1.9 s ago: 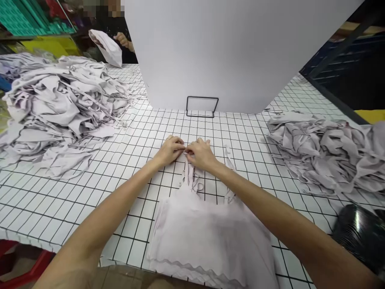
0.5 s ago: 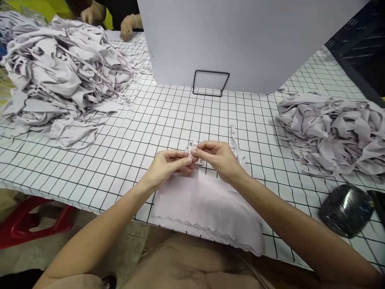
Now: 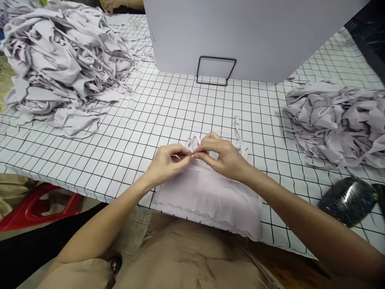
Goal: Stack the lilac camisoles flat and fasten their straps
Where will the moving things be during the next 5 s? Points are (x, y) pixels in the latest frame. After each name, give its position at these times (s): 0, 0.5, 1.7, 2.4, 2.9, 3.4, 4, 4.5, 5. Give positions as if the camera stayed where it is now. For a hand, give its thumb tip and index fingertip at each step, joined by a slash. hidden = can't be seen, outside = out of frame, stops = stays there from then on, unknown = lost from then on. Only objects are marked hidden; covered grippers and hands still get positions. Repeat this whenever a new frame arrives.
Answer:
lilac camisole with thin straps: (209, 193) (209, 207) (227, 275) (227, 275) (227, 275) (227, 275) (227, 275) (219, 227) outside
left hand: (194, 157)/(194, 159) (195, 155)/(191, 156) (179, 202)/(179, 193) unknown
right hand: (194, 155)/(193, 159) (193, 154)/(193, 152) (237, 213)/(224, 201) (227, 216)/(213, 214) (223, 220)/(210, 217) (223, 216)/(209, 213) (217, 149)/(211, 153) (204, 122)/(203, 126) (204, 131)/(204, 130)

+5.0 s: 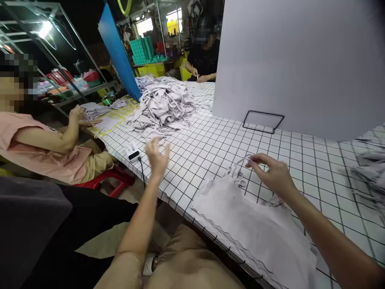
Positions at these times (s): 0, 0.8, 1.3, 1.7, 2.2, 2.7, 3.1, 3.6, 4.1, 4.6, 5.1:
lilac camisole with thin straps: (250, 225) (249, 231) (259, 226) (260, 213) (256, 214) (253, 211) (253, 209) (249, 213) (250, 219) stops
white power bank with cable: (132, 152) (145, 153) (156, 153) (153, 154) stops
left hand: (168, 145)/(161, 138) (148, 159)/(135, 143) (161, 158)/(155, 139) (234, 165)/(234, 170) (247, 185)/(242, 187) (246, 186)/(241, 185) (240, 187)/(235, 188) (231, 197)/(229, 190) (234, 198)/(232, 195) (233, 198)/(232, 200) (234, 199)/(232, 201)
right hand: (248, 161)/(247, 161) (247, 167)/(243, 167) (245, 165)/(240, 166) (240, 168)/(236, 170) (247, 183)/(241, 185) (245, 185)/(239, 187) (239, 188)/(232, 179) (240, 186)/(239, 189) (240, 192)/(239, 199) (237, 194)/(242, 204) (234, 195)/(241, 203)

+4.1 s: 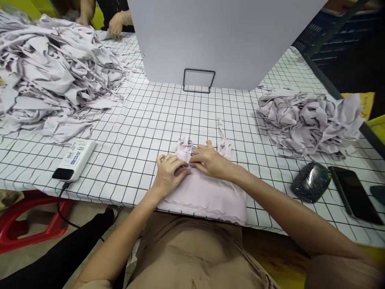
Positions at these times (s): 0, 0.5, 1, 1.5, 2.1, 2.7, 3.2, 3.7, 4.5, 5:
lilac camisole with thin straps: (203, 193) (203, 193) (204, 192) (204, 192) (205, 189) (206, 185) (205, 187) (201, 187) (202, 185) (205, 185)
left hand: (189, 170)/(187, 168) (188, 171)/(188, 172) (189, 171)/(188, 173) (189, 170)/(188, 173) (188, 171)/(186, 173) (186, 168)/(183, 168) (183, 163)/(183, 159) (189, 137)/(188, 140) (180, 137)/(181, 138) (184, 162)/(184, 159)
right hand: (193, 162)/(193, 169) (190, 165)/(196, 172) (188, 168)/(195, 172) (190, 166)/(197, 172) (183, 154)/(189, 156) (178, 131)/(180, 137) (190, 132)/(195, 135) (192, 135)/(193, 134) (194, 137)/(193, 138) (191, 149)/(186, 151)

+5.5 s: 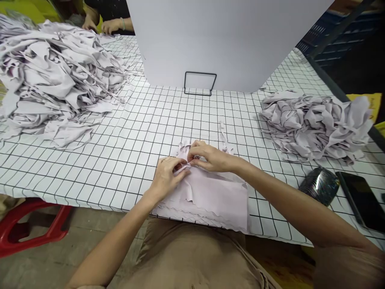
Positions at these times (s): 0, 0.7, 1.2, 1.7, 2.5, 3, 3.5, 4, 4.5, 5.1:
lilac camisole with thin straps: (205, 194) (202, 195) (202, 194) (201, 195) (202, 192) (204, 192) (203, 196) (206, 205) (207, 202) (204, 196)
left hand: (187, 169)/(186, 168) (188, 173)/(189, 175) (187, 173)/(188, 176) (185, 172)/(184, 178) (189, 144)/(187, 146) (186, 144)/(188, 147) (188, 142)/(193, 142) (191, 142)/(196, 144) (195, 152)/(198, 155) (189, 163)/(188, 162)
right hand: (191, 162)/(191, 166) (187, 168)/(189, 172) (187, 170)/(188, 172) (193, 172)/(199, 176) (200, 121)/(193, 120) (193, 140)/(199, 141) (210, 125)/(212, 132) (201, 150)/(197, 150) (194, 153)/(199, 157) (190, 161)/(188, 163)

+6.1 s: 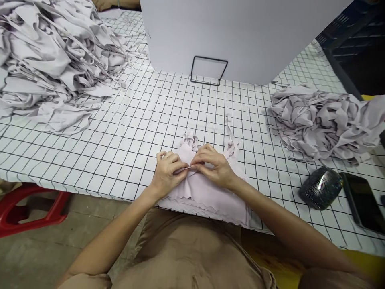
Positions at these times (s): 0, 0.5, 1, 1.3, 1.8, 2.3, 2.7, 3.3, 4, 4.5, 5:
lilac camisole with thin straps: (205, 191) (204, 191) (203, 191) (203, 191) (202, 191) (202, 190) (202, 190) (203, 186) (209, 182) (210, 187) (210, 188)
left hand: (187, 166)/(188, 169) (186, 166)/(188, 169) (186, 165)/(188, 167) (186, 165)/(187, 167) (185, 165)/(187, 168) (185, 165)/(187, 168) (185, 165)/(187, 168) (186, 167)/(185, 168) (175, 166)/(170, 157) (169, 174)/(171, 168) (169, 189)/(177, 172)
right hand: (190, 165)/(191, 169) (190, 165)/(190, 169) (190, 163)/(191, 168) (190, 163)/(190, 168) (189, 163)/(189, 167) (188, 163)/(188, 167) (189, 162)/(189, 167) (187, 156)/(193, 158) (206, 134)/(204, 134) (250, 186)/(247, 190) (247, 194)/(249, 186)

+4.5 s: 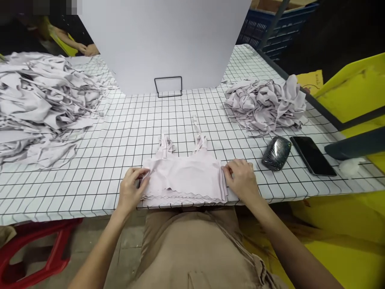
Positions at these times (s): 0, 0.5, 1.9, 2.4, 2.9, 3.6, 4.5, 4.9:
left hand: (149, 175)/(151, 170) (152, 188)/(152, 170) (193, 131)/(192, 130) (198, 149)/(197, 148) (198, 151)/(193, 147) (197, 154)/(195, 151) (197, 163)/(194, 165) (196, 163)/(194, 165)
right hand: (218, 167)/(218, 171) (216, 174)/(219, 168) (197, 129)/(195, 131) (202, 132)/(199, 134) (196, 149)/(193, 151) (199, 148)/(199, 150) (196, 159)/(197, 162) (196, 159)/(197, 163)

